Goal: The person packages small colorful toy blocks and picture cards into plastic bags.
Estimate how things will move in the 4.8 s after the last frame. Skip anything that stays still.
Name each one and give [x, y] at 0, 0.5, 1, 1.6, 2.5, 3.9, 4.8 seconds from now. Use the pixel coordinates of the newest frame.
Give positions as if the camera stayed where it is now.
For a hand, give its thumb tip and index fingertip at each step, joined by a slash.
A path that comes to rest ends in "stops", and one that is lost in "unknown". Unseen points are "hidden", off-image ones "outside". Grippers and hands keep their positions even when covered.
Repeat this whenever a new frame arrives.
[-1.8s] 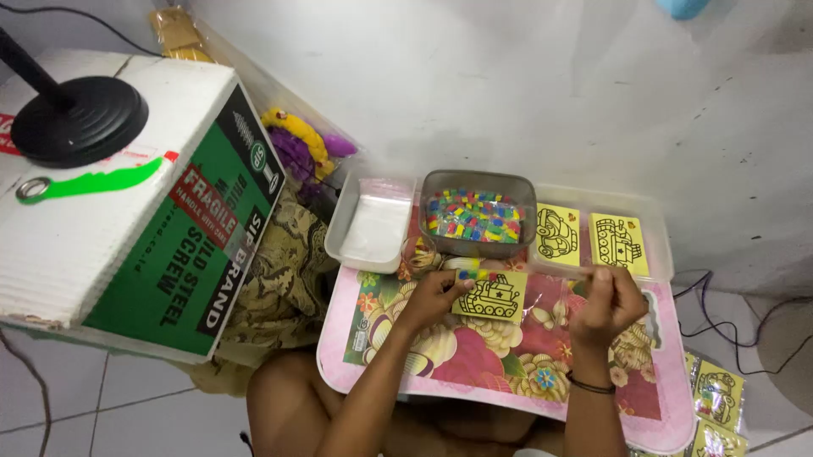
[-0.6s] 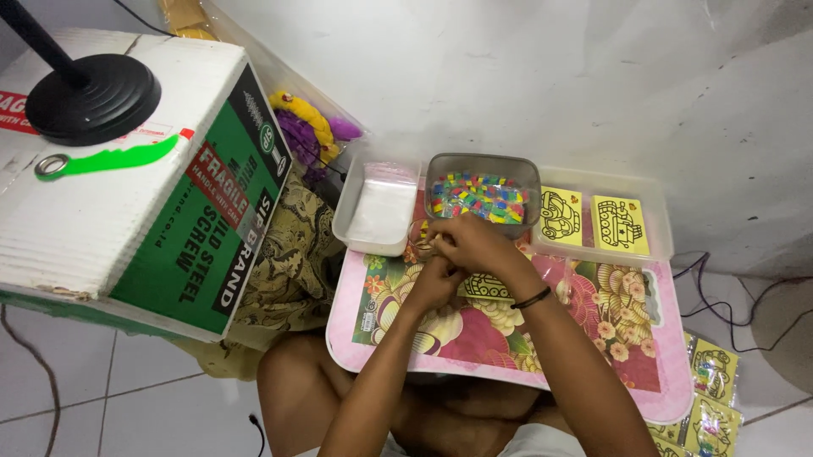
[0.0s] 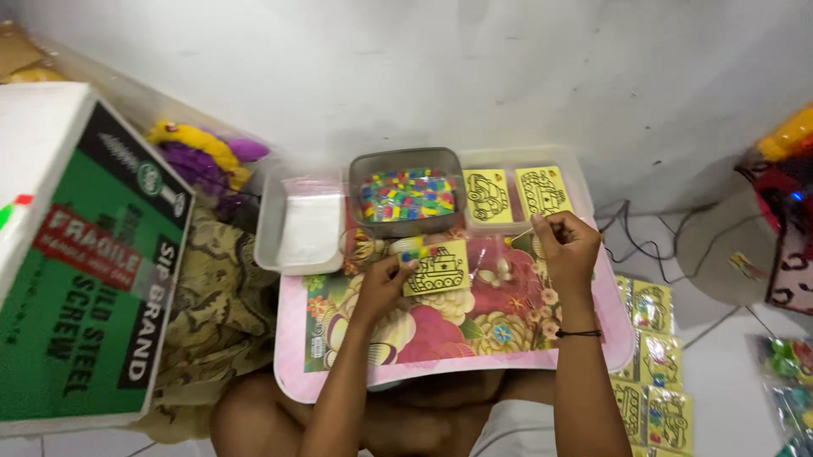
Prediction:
left hand: [415, 264]/[409, 279] [419, 262]/[423, 270] stops
right hand: [533, 219]/[537, 230] [515, 245]/[521, 244] [516, 253]/[521, 247] [525, 251]/[530, 247] [522, 251]/[528, 247] [534, 245]/[536, 236] [536, 245]/[540, 244]

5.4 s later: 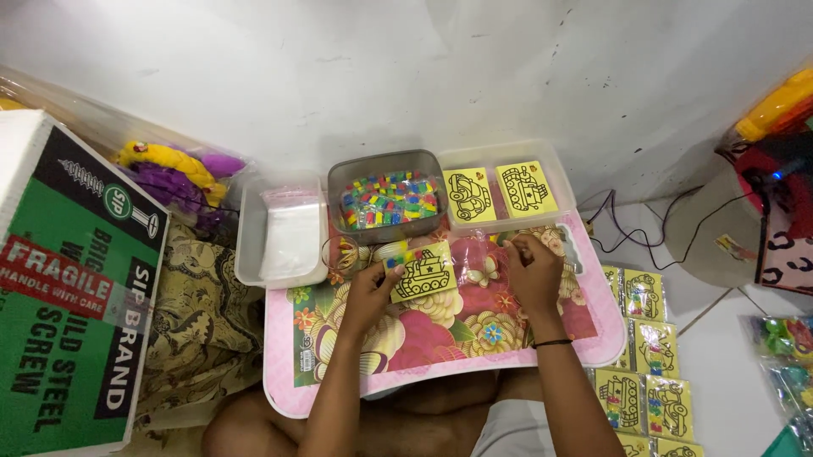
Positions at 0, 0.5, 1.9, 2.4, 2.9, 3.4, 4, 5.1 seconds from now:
left hand: [402, 267]/[406, 274] [398, 267]/[405, 271] [394, 272]/[402, 279] [395, 271]/[400, 281] [410, 291]/[406, 270] [407, 286]/[403, 265] [407, 287]/[405, 268] [408, 288]/[390, 241]
right hand: [506, 244]/[513, 238] [507, 247]/[520, 237] [442, 284]/[440, 278] [440, 288]/[438, 282] [441, 285]/[440, 281] [445, 278]/[439, 275] [450, 268]/[438, 254] [453, 271]/[437, 255]

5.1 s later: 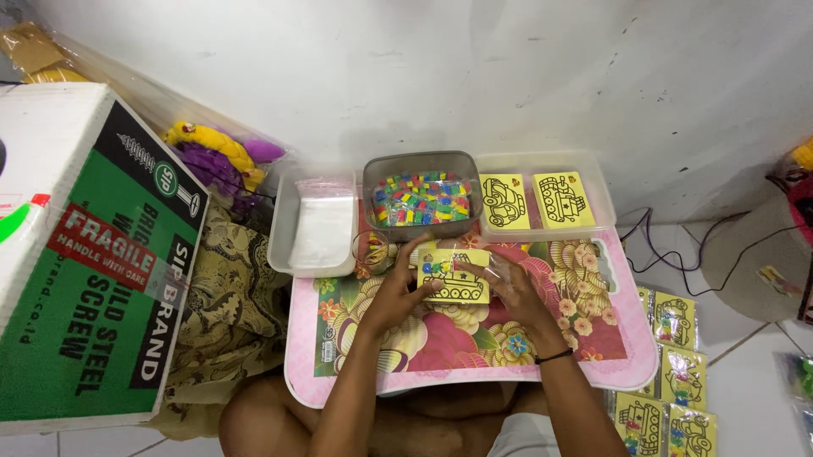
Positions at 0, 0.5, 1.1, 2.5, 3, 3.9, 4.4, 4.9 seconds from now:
clear bag with yellow picture card and toy blocks: [453, 275] [454, 275] [454, 280] [454, 279] [452, 272] [451, 270] [451, 267] [444, 258]
left hand: [442, 285]/[427, 238] [442, 284]/[442, 270] [442, 287]/[442, 274] [444, 290]/[442, 273] [442, 284]/[440, 267] [441, 283]/[439, 265] [440, 281]/[437, 264] [435, 276]/[429, 259]
right hand: [488, 274]/[472, 256] [479, 276]/[464, 267] [472, 289]/[473, 257] [472, 290]/[487, 259] [511, 262]/[493, 256] [514, 257]/[514, 262] [527, 248]/[519, 256] [526, 257]/[499, 281]

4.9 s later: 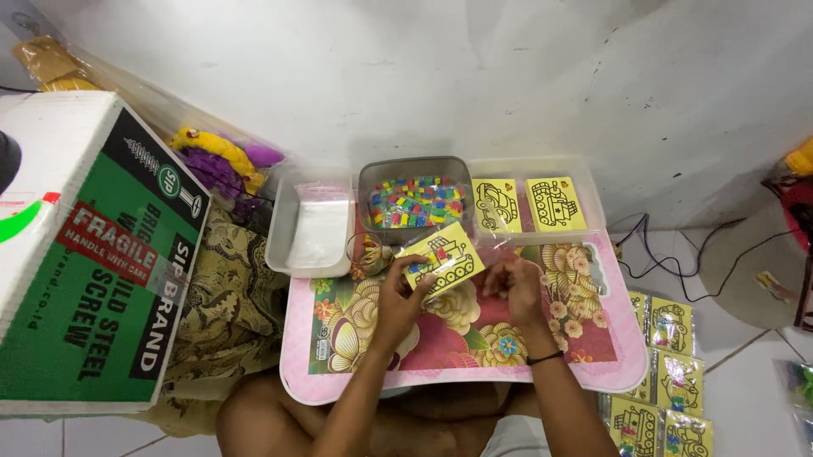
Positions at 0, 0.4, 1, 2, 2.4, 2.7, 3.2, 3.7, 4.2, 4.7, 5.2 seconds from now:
clear bag with yellow picture card and toy blocks: [441, 260] [477, 259] [465, 277] [455, 270] [454, 272] [453, 270] [457, 278] [459, 281] stops
left hand: [432, 278]/[426, 261] [460, 293]/[452, 260] [445, 269]/[443, 259] [435, 269]/[436, 262] [436, 269]/[437, 261] [436, 269]/[435, 262] [440, 274]/[441, 265] [434, 265]/[426, 254] [435, 267]/[433, 242] [435, 269]/[433, 242] [427, 260]/[431, 252]
right hand: [522, 259]/[495, 283] [498, 258]/[494, 253] [487, 264]/[483, 265] [481, 272]/[477, 272] [480, 274]/[477, 274] [486, 269]/[483, 268] [482, 266]/[495, 234] [482, 267]/[492, 235] [477, 272]/[477, 242] [478, 273]/[477, 250] [480, 273]/[481, 257]

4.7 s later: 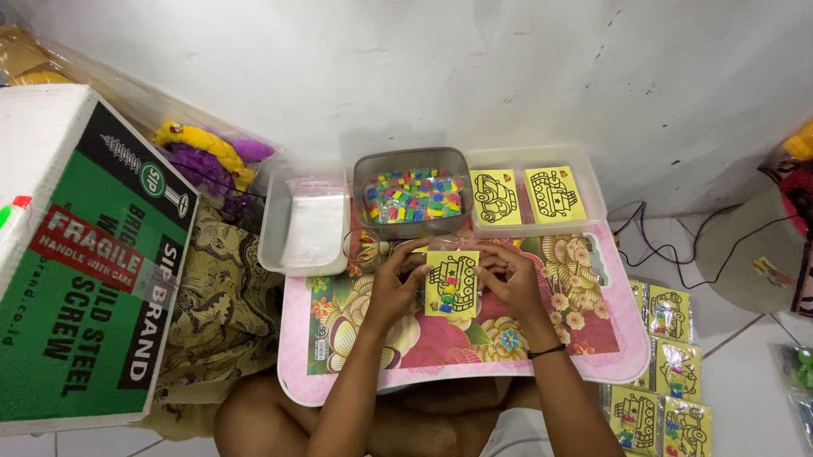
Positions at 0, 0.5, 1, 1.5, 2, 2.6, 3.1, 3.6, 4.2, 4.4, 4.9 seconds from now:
clear bag with yellow picture card and toy blocks: [451, 283] [451, 285] [450, 289] [450, 288] [452, 282] [450, 281] [451, 277] [455, 273] [501, 264] [586, 273] outside
left hand: [431, 269]/[428, 241] [422, 260]/[426, 252] [426, 260]/[424, 257] [425, 261]/[424, 260] [429, 264]/[428, 267] [429, 262]/[428, 266] [427, 262]/[429, 260] [429, 263]/[423, 248] [430, 263]/[428, 247] [430, 265]/[429, 252] [433, 280]/[430, 267]
right hand: [474, 271]/[473, 248] [476, 271]/[476, 255] [479, 268]/[479, 261] [479, 261]/[475, 262] [482, 257]/[476, 255] [483, 258]/[479, 257] [478, 266]/[479, 263] [482, 260]/[481, 259] [507, 251]/[505, 248] [556, 258]/[553, 256] [773, 332]/[768, 331]

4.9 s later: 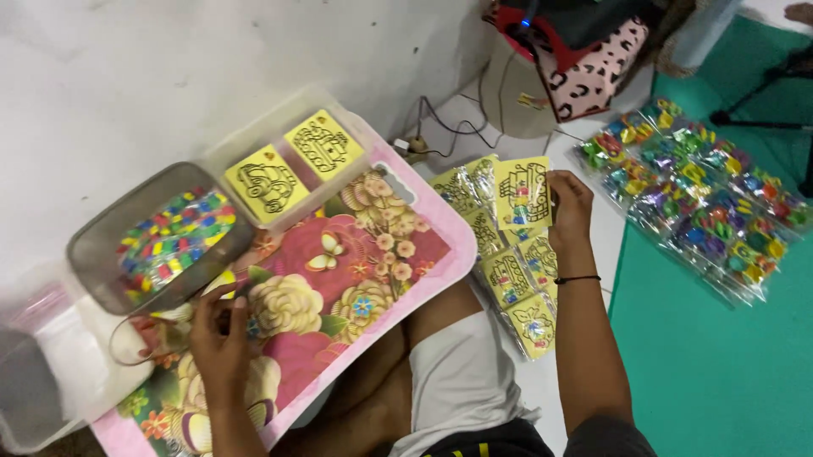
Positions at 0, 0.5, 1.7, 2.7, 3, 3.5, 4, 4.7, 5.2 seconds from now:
clear bag with yellow picture card and toy blocks: [522, 193] [559, 246] [559, 261] [547, 259] [547, 259] [547, 259] hidden hidden hidden
left hand: [241, 301]/[233, 289] [234, 312]/[227, 302] [247, 301]/[243, 293] [250, 302]/[249, 295] [248, 301]/[247, 295] [228, 304]/[241, 294] [218, 329]/[211, 314] [144, 307]/[126, 304] [102, 319]/[96, 312]
right hand: [548, 175]/[545, 176] [564, 228]/[567, 232] [527, 279]/[541, 248] [527, 250]/[518, 229] [499, 197]/[500, 192] [265, 306]/[289, 296] [253, 309]/[257, 299] [253, 277]/[281, 271] [256, 276]/[283, 272]

